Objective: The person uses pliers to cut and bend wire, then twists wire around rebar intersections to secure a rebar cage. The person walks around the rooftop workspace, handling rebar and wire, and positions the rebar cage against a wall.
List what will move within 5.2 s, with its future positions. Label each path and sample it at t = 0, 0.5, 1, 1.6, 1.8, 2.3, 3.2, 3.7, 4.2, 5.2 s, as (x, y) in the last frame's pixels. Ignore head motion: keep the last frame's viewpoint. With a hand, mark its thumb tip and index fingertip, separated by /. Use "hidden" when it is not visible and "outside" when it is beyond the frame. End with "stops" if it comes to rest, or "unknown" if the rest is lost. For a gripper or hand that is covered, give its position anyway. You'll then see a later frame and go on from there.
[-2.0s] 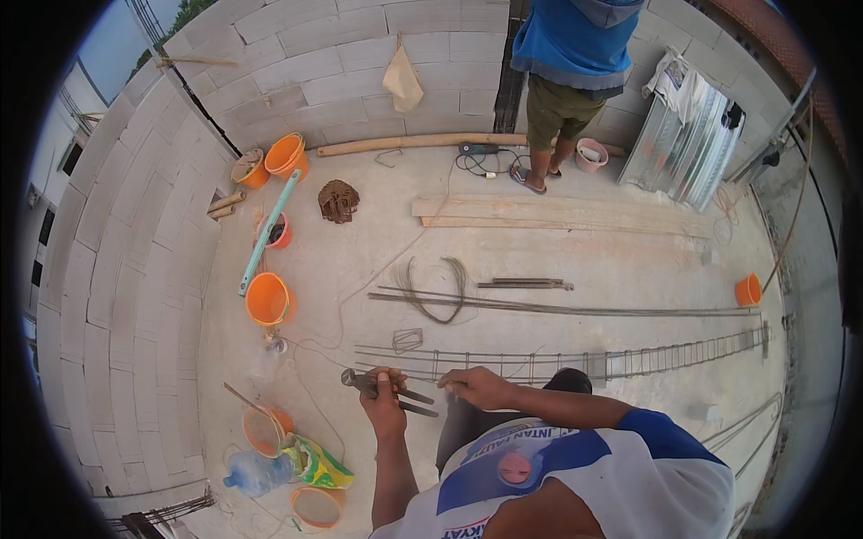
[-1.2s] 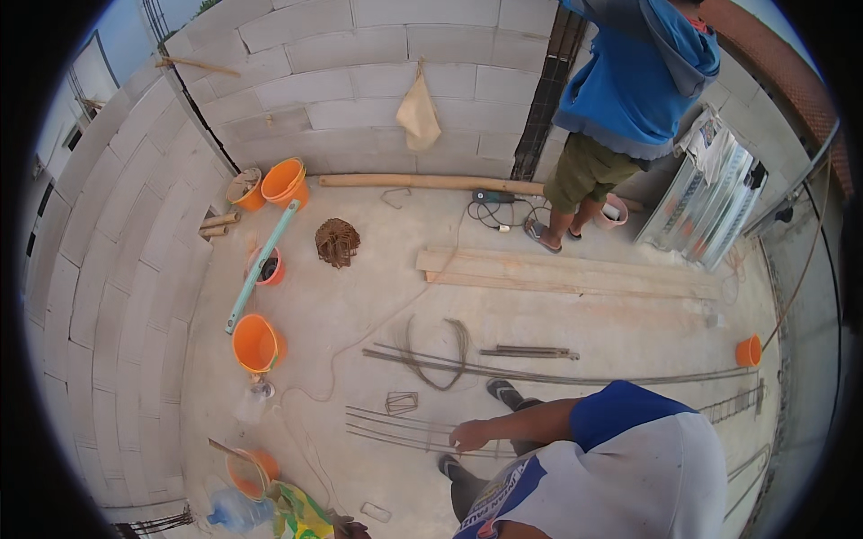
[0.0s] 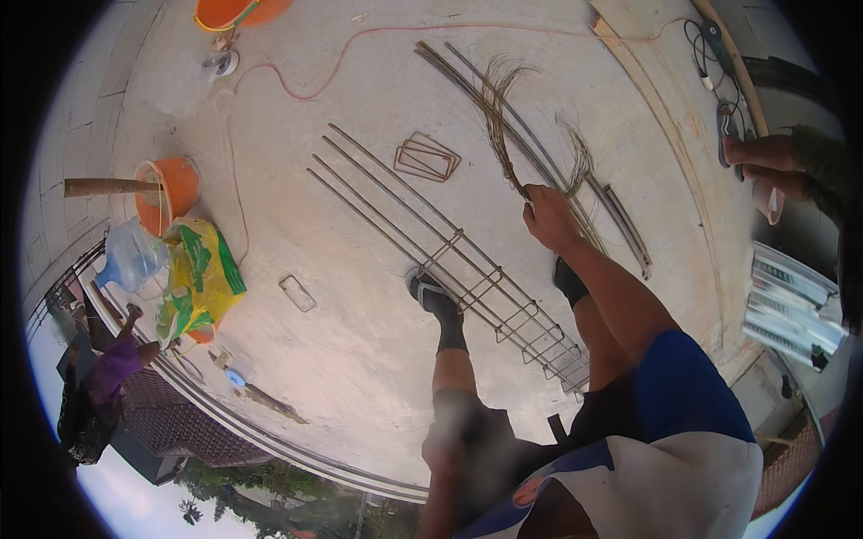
black pliers: hidden outside hidden hidden hidden (244, 532) (190, 436) (368, 450) (712, 381) (718, 395)
bundle of tie wire: (533, 168) outside hidden hidden hidden (280, 247) (165, 291) (387, 174) (617, 153) (611, 168)
single strand of tie wire: hidden hidden hidden hidden hidden hidden (750, 456) (719, 383) (770, 343) (743, 397)

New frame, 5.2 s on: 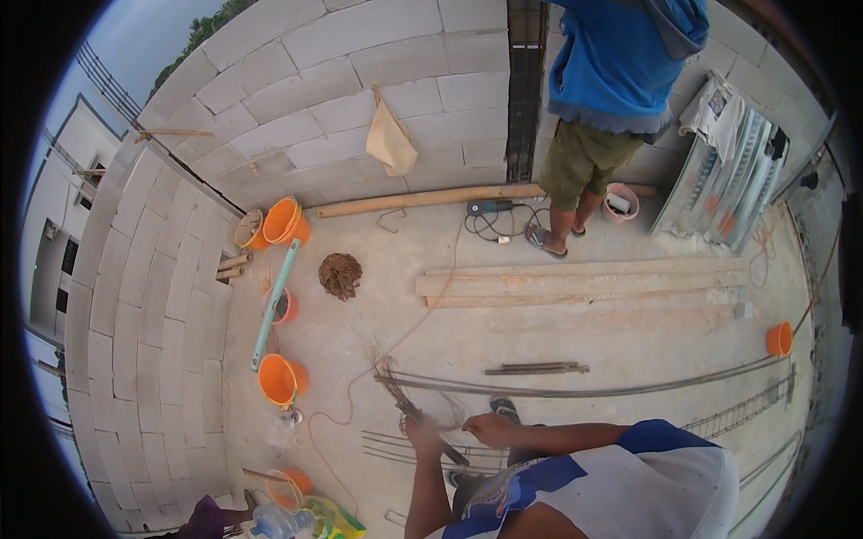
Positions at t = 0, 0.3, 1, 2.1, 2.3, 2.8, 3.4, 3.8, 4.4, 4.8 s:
black pliers: (431, 435) (428, 431) (424, 444) (423, 451) (426, 445) (445, 423) (412, 409) (442, 395) (463, 402) (465, 404)
bundle of tie wire: (407, 402) (404, 398) (398, 405) (413, 424) (407, 396) (403, 383) stops
single strand of tie wire: (456, 427) (460, 425) (513, 386) (540, 405) (530, 409) (470, 422) (487, 243) (427, 318) (471, 351) (474, 334)
left hand: (427, 415)/(421, 411) (426, 411)/(418, 406) (413, 417)/(407, 411) (410, 435)/(407, 438) (417, 429)/(420, 431) (440, 402)/(443, 400) (409, 389)/(409, 383) (451, 376)/(451, 370) (476, 390)/(479, 386) (478, 389)/(478, 385)
right hand: (469, 430)/(464, 430) (475, 428)/(468, 425) (525, 389)/(520, 389) (549, 400)/(548, 399) (539, 406)/(538, 405) (482, 427)/(478, 421) (535, 136)/(556, 110) (455, 282)/(456, 294) (469, 311)/(461, 316) (503, 298)/(496, 309)

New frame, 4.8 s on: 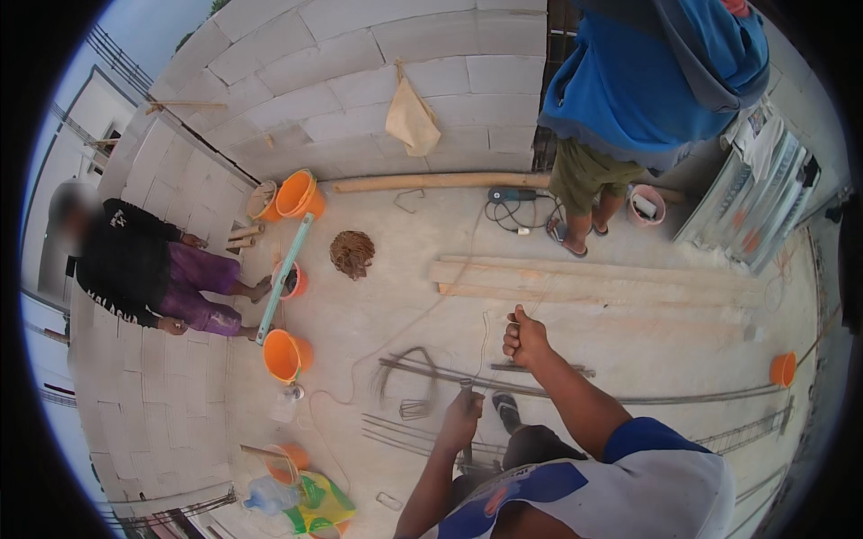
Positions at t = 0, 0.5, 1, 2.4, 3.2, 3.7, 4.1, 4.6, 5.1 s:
black pliers: (467, 415) (448, 420) (417, 441) outside outside outside outside outside outside
single strand of tie wire: (483, 344) (502, 351) (496, 368) outside outside outside outside outside outside
left hand: (481, 402)/(481, 397) (453, 424)/(452, 423) (428, 439)/(429, 436) outside outside outside outside outside outside
right hand: (517, 308)/(509, 318) (532, 297)/(525, 293) (548, 323)/(567, 284) outside/(596, 522) (689, 533)/(694, 516) outside outside outside outside

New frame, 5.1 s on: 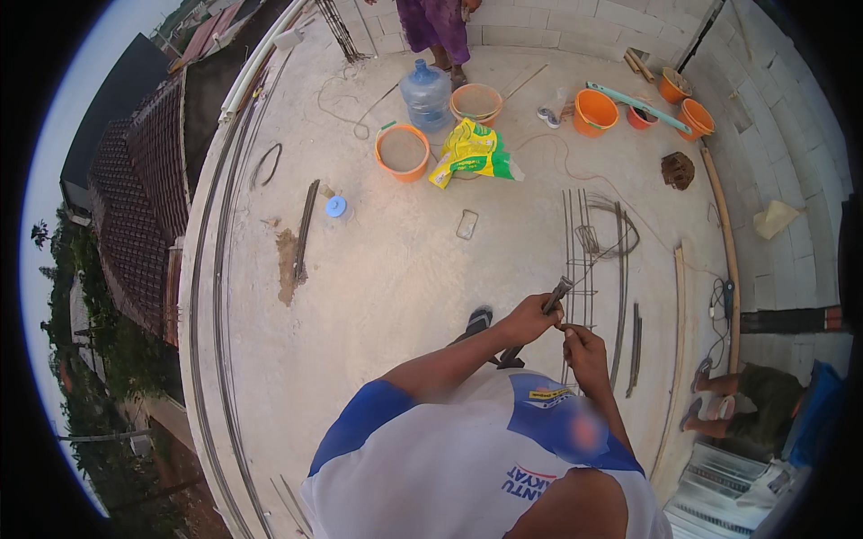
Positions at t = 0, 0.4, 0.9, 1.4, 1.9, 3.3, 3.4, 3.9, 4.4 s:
black pliers: (546, 307) (502, 372) (395, 400) (303, 384) (260, 383) (243, 482) (246, 488) (262, 524) outside
single strand of tie wire: (569, 296) (522, 341) (388, 367) (290, 352) (246, 359) (227, 478) (230, 485) (262, 533) outside
left hand: (561, 316)/(558, 318) (515, 378)/(516, 380) (407, 400)/(413, 400) (308, 381)/(314, 382) (260, 377)/(266, 377) (240, 481)/(245, 480) (244, 487)/(248, 486) (256, 522)/(260, 519) outside/(287, 536)
right hand: (568, 333)/(559, 330) (531, 390)/(522, 387) (425, 411)/(425, 412) (320, 393)/(328, 397) (273, 380)/(282, 384) (238, 476)/(241, 474) (241, 484)/(243, 482) (246, 515)/(251, 514) (238, 522)/(241, 520)

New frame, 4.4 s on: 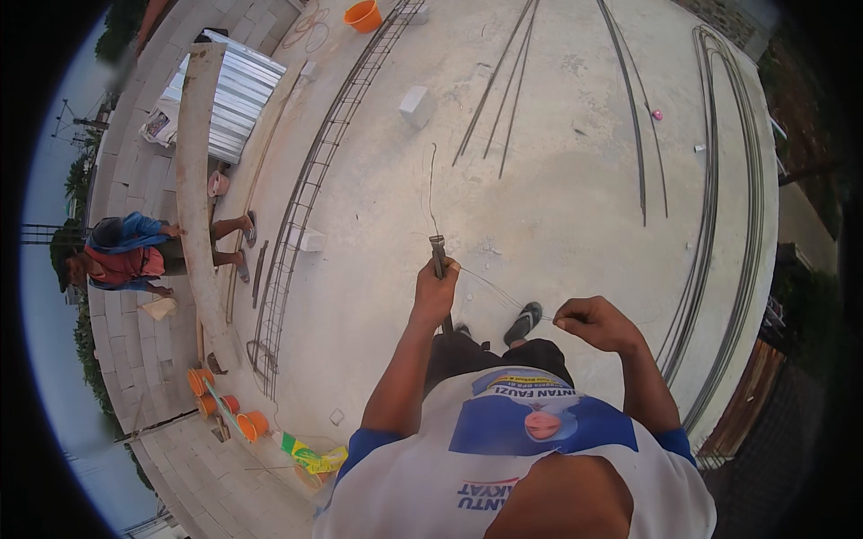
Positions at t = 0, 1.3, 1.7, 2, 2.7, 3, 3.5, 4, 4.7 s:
black pliers: (441, 269) (319, 316) (291, 287) (339, 239) (301, 286) (275, 345) (264, 397) (240, 435) (246, 478)
single strand of tie wire: (461, 267) (331, 296) (303, 231) (322, 199) (287, 247) (259, 317) (244, 378) (229, 426) (223, 461)
left hand: (458, 265)/(457, 271) (322, 312)/(328, 316) (291, 271)/(301, 278) (339, 236)/(349, 248) (301, 283)/(309, 286) (274, 340)/(284, 343) (260, 392)/(268, 391) (235, 429)/(239, 427) (241, 476)/(243, 476)
right hand: (566, 311)/(562, 310) (347, 249)/(353, 246) (332, 221)/(330, 222) (306, 196)/(315, 202) (277, 242)/(289, 241) (250, 314)/(258, 313) (234, 376)/(240, 374) (226, 431)/(231, 428) (218, 453)/(220, 453)

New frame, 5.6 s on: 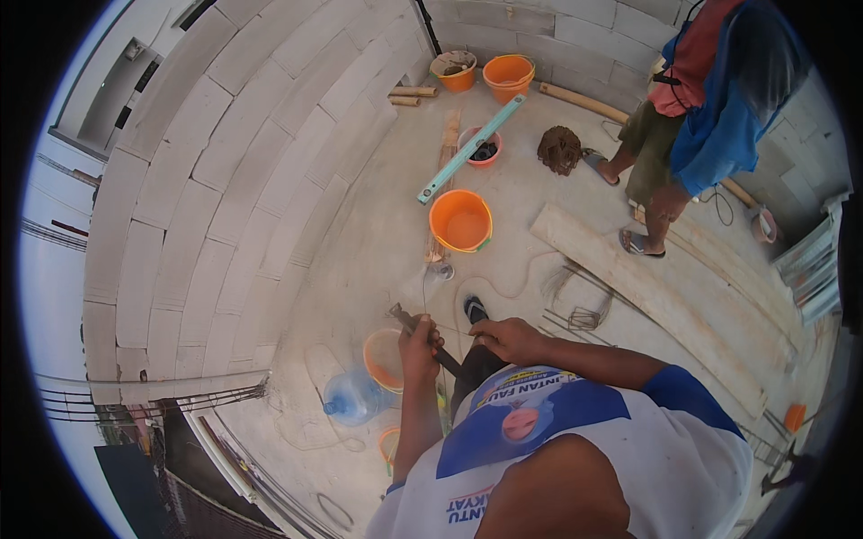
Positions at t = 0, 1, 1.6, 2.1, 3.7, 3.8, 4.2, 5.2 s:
black pliers: (427, 341) (333, 185) (304, 187) (285, 270) (532, 510) (532, 506) (547, 497) outside
single strand of tie wire: (456, 331) (387, 158) (376, 153) (335, 184) (469, 478) (469, 475) (501, 480) outside
left hand: (423, 316)/(426, 317) (320, 172)/(322, 175) (284, 175)/(288, 179) (269, 259)/(274, 262) (515, 522)/(518, 518) (512, 515)/(515, 511) (537, 498)/(539, 494) outside
right hand: (482, 342)/(474, 333) (456, 144)/(452, 152) (451, 139)/(454, 143) (397, 128)/(401, 131) (401, 411)/(402, 405) (401, 409)/(403, 403) (442, 444)/(441, 439) outside

